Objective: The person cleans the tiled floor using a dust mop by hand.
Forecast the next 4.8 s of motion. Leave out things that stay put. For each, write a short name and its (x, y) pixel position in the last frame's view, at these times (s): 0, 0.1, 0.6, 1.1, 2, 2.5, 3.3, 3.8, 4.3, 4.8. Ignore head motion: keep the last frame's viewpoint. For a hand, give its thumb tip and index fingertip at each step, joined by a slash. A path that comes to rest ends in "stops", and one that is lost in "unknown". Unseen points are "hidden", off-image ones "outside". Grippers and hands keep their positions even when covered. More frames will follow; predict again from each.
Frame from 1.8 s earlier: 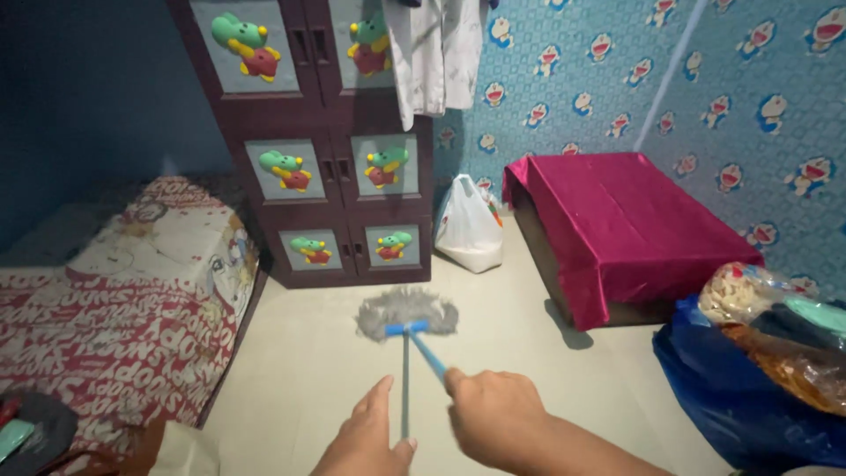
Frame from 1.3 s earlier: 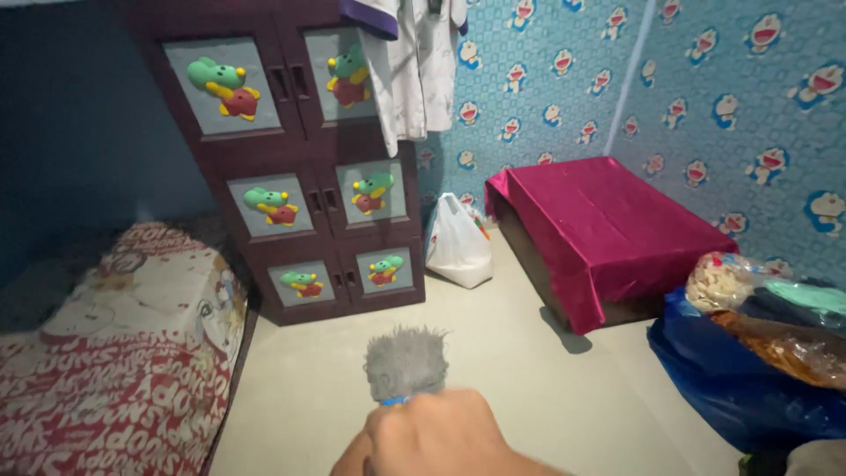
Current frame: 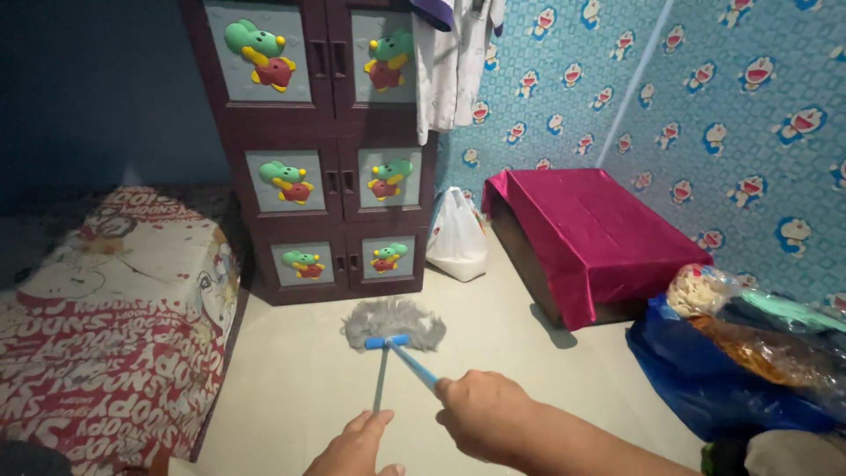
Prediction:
grey string mop with blue handle: (389, 340) (392, 342) (372, 372) (396, 383) (404, 394) (427, 359) (482, 366) (549, 397) (539, 368) (604, 386)
left hand: (398, 472)/(384, 410) (394, 468)/(379, 405) (388, 470)/(384, 428) outside/(375, 439) (433, 457)/(427, 393) outside/(400, 414) (484, 472)/(460, 412) (545, 458)/(523, 390) (511, 467)/(486, 410) (595, 447)/(570, 388)
right hand: (441, 416)/(451, 403) (433, 424)/(444, 412) (378, 475)/(382, 447) (473, 388)/(480, 384) (457, 408)/(473, 396) (494, 390)/(491, 386) (518, 439)/(519, 427) (597, 399)/(607, 389) (590, 395)/(590, 391) (647, 455)/(663, 421)

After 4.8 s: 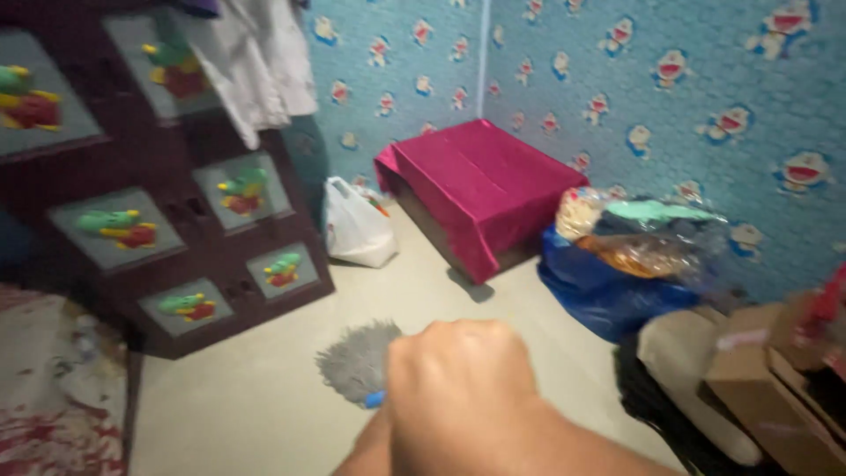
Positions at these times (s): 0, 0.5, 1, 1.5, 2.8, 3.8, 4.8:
grey string mop with blue handle: (371, 383) (372, 335) (366, 345) (395, 340) (389, 381) (409, 365) (472, 349)
left hand: (445, 427)/(423, 372) (423, 429)/(388, 375) (384, 445)/(357, 386) (385, 459)/(373, 431) (393, 467)/(389, 434) outside (425, 474)/(421, 443)
right hand: (420, 444)/(434, 400) (436, 389)/(436, 378) (395, 386)/(398, 375) (478, 299)/(482, 298) (445, 399)/(448, 397) (510, 457)/(509, 453) (603, 410)/(601, 410)

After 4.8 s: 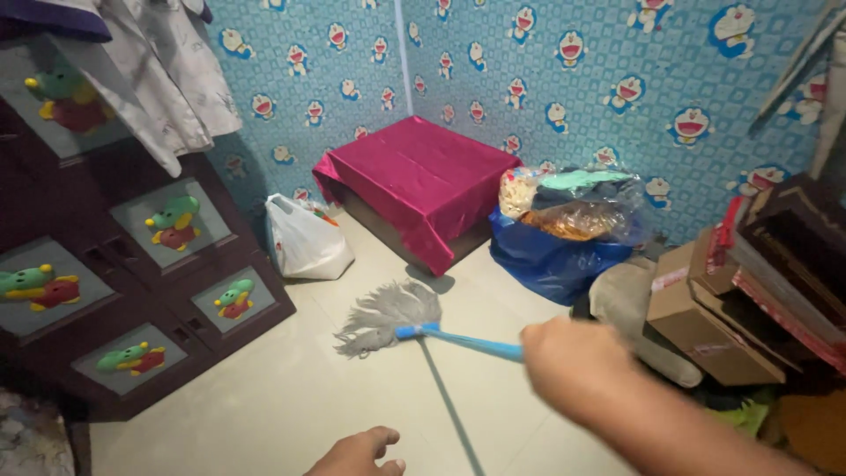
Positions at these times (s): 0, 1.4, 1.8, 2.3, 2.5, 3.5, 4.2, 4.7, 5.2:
grey string mop with blue handle: (418, 329) (395, 274) (378, 316) (382, 274) (362, 302) (380, 328) (375, 317) (393, 306) (490, 325)
left hand: (397, 464)/(388, 435) (420, 418)/(416, 376) (406, 394)/(401, 353) (407, 372)/(402, 326) (435, 338)/(437, 299) (459, 352)/(461, 343) (476, 354)/(449, 289) (464, 394)/(443, 341) (533, 410)/(547, 375)
right hand: (546, 358)/(546, 359) (469, 328)/(465, 324) (440, 330)/(444, 325) (454, 338)/(456, 331) (428, 315)/(437, 305) (433, 315)/(453, 319) (456, 288)/(477, 283) (449, 374)/(466, 372) (483, 377)/(500, 379)

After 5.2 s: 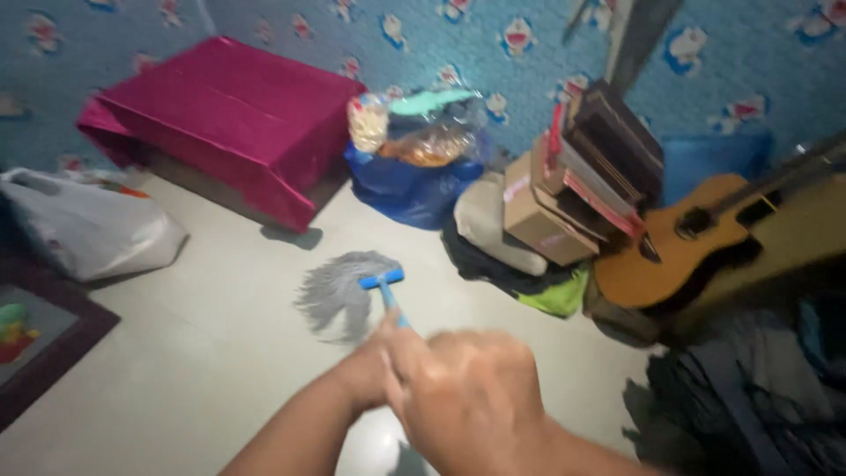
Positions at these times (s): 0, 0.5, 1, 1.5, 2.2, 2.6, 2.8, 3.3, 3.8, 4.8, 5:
grey string mop with blue handle: (381, 279) (362, 267) (355, 218) (350, 270) (374, 271) (378, 271) (342, 297) outside (261, 418) outside outside
left hand: (438, 348)/(443, 310) (402, 338)/(382, 283) (382, 341)/(371, 305) (373, 344)/(363, 321) (389, 330)/(366, 287) (439, 332)/(430, 314) (424, 310)/(415, 306) (348, 396)/(332, 410) (420, 286)/(410, 293) (296, 429)/(295, 436) outside
right hand: (388, 345)/(407, 340) (435, 275)/(456, 265) (439, 306)/(449, 292) (414, 265)/(424, 253) (408, 242)/(423, 241) (416, 325)/(424, 323) (420, 301)/(436, 307) (372, 389)/(370, 389) (442, 263)/(439, 247) (286, 432)/(280, 458) outside

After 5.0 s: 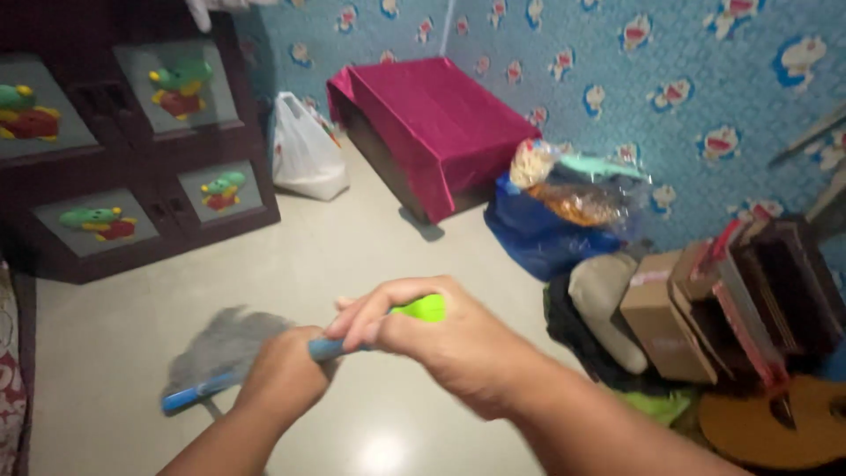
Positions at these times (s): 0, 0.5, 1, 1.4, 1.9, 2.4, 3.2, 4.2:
grey string mop with blue handle: (205, 385) (259, 342) (294, 317) (119, 412) (266, 321) (309, 300) (115, 364) (249, 333)
left hand: (334, 351)/(327, 357) (358, 331)/(368, 328) (385, 344)/(379, 335) (297, 398)/(292, 404) (330, 362)/(335, 341) (380, 364)/(370, 363) (289, 356)/(279, 345) (365, 257)/(364, 268)
right hand: (370, 323)/(356, 343) (270, 386)/(296, 395) (314, 324)/(319, 357) (324, 408)/(319, 427) (286, 423)/(315, 425) (305, 404)/(310, 403) (287, 351)/(288, 371) (385, 123)/(411, 153)

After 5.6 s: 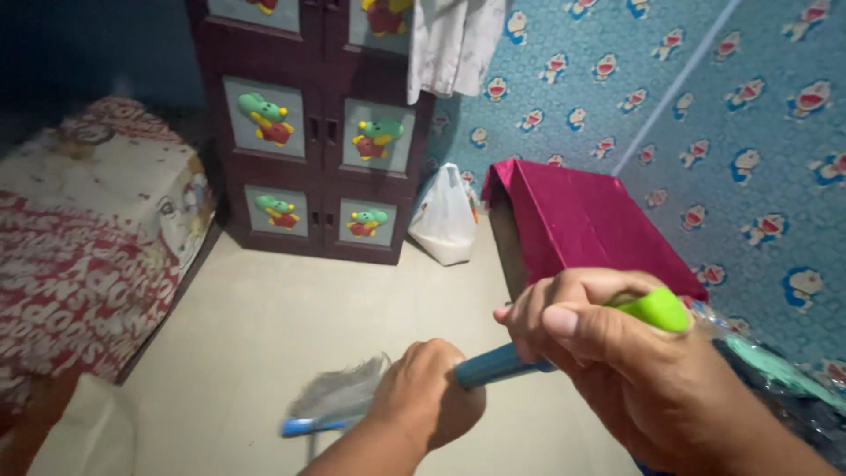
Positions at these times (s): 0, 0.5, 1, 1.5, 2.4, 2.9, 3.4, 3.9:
grey string mop with blue handle: (321, 420) (299, 387) (308, 417) outside outside outside hidden hidden
left hand: (464, 378)/(458, 394) (424, 391)/(415, 379) (407, 452)/(402, 414) outside outside outside outside outside
right hand: (553, 314)/(573, 353) (484, 405)/(491, 420) outside outside unknown

